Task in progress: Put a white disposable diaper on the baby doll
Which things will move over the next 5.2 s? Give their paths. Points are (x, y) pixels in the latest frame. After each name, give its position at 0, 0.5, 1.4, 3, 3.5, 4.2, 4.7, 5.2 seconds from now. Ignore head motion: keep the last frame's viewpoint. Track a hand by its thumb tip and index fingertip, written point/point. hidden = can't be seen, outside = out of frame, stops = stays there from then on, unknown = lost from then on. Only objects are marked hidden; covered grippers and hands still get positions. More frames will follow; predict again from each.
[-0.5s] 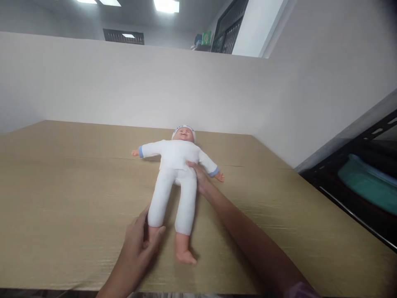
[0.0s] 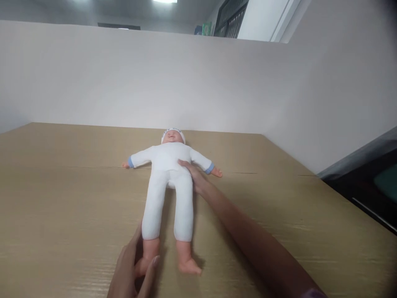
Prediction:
white disposable diaper: hidden hidden hidden outside hidden (184, 278) (182, 263) outside
left hand: (156, 255)/(145, 222) (163, 254)/(153, 220) (157, 244)/(149, 218) outside unknown
right hand: (177, 159)/(174, 162) (177, 155)/(172, 160) (187, 214)/(193, 187) outside unknown

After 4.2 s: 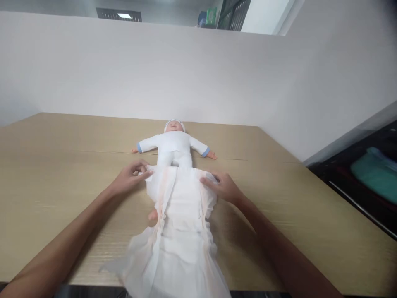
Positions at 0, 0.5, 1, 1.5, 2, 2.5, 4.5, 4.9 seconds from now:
baby doll in white outfit: (174, 147) (174, 147) (174, 147) (174, 147) (174, 147) (175, 148) (174, 135) (173, 146)
white disposable diaper: (180, 228) (179, 221) (176, 235) (170, 248) (167, 262) (166, 258) hidden (171, 193)
left hand: (153, 170)/(147, 173) (151, 174)/(151, 174) (150, 164)/(152, 159) (157, 183)/(183, 178) (161, 206)/(195, 206) (176, 200)/(191, 206) (187, 162)/(198, 149) (183, 190)/(199, 183)
right hand: (200, 177)/(206, 183) (208, 172)/(209, 176) (179, 212)/(176, 192) (160, 261)/(157, 219) (161, 297)/(152, 250) (161, 289)/(154, 245) unknown

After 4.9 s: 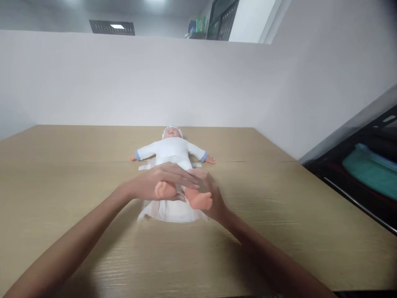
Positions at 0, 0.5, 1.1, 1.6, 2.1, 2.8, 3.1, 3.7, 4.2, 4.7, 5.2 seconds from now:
baby doll in white outfit: (172, 154) (172, 155) (173, 156) (172, 162) stops
white disposable diaper: (172, 207) (172, 207) (172, 207) (172, 207) (175, 195) (173, 165) (174, 162) (173, 175) (173, 179) (173, 180) (176, 185)
left hand: (185, 199)/(200, 191) (147, 201)/(152, 201) (149, 219)/(159, 203) (152, 220)/(165, 210) (162, 199)/(165, 193) (165, 153)/(160, 154) (167, 150)/(168, 150) (162, 154)/(168, 157) (159, 167)/(162, 170) (156, 166)/(155, 162) (193, 175)/(194, 171)
right hand: (187, 189)/(188, 173) (204, 195)/(194, 194) (205, 199)/(193, 198) (189, 227)/(185, 199) (197, 199)/(187, 194) (188, 158)/(183, 154) (182, 152)/(179, 149) (186, 154)/(179, 160) (188, 162)/(186, 167) (189, 165)/(192, 171) (198, 175)/(197, 177)

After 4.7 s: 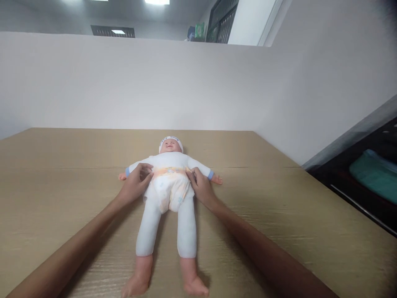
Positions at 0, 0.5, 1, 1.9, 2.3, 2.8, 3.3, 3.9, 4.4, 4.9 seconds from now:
white disposable diaper: (169, 189) (172, 194) (173, 194) (175, 191) (175, 191) (174, 191) (176, 190) (177, 187) (175, 192) (176, 193)
left hand: (152, 172)/(151, 168) (191, 183)/(192, 179) (188, 184)/(191, 170) (187, 182)/(189, 167) (186, 182)/(189, 167) (185, 182)/(188, 167) (186, 182)/(188, 167) (181, 169)/(182, 157) (190, 185)/(191, 178) (190, 188)/(192, 179)
right hand: (187, 172)/(190, 178) (196, 182)/(196, 184) (196, 189)/(202, 190) (190, 179)/(189, 183) (189, 178)/(187, 180) (186, 182)/(189, 191) (191, 180)/(193, 178) (190, 175)/(192, 173) (198, 187)/(201, 185) (195, 188)/(206, 196)

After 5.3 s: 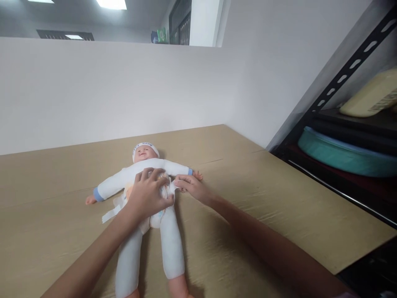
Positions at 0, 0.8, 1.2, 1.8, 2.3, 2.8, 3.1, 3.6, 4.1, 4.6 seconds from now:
white disposable diaper: (154, 205) (150, 206) (149, 206) (148, 205) (146, 203) stops
left hand: (170, 194)/(169, 185) (157, 184)/(159, 163) (152, 178)/(157, 165) (151, 180)/(158, 170) (132, 181)/(137, 173) (123, 206)/(116, 199) (117, 208)/(110, 214) (116, 203)/(111, 203) (112, 200)/(111, 198) (121, 191)/(123, 187)
right hand: (170, 179)/(183, 188) (152, 179)/(160, 184) (151, 172)/(158, 185) (163, 181)/(157, 184) (161, 192)/(147, 186) (154, 195)/(139, 190) (119, 219)/(121, 218) (127, 218)/(124, 209) (119, 219)/(113, 195) (121, 217)/(122, 185)

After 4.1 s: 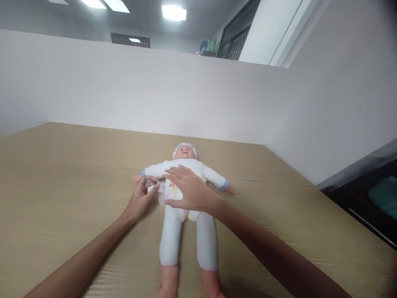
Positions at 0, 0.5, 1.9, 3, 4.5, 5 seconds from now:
white disposable diaper: (180, 197) (182, 197) (185, 197) (190, 195) stops
left hand: (159, 183)/(156, 181) (170, 179)/(168, 176) (185, 177)/(180, 172) (183, 216)/(179, 218) (173, 225)/(183, 219) (186, 217)/(179, 212)
right hand: (164, 201)/(162, 180) (165, 200)/(169, 174) (180, 195)/(175, 164) (192, 237)/(185, 230) (198, 232)/(195, 219) (196, 224)/(199, 216)

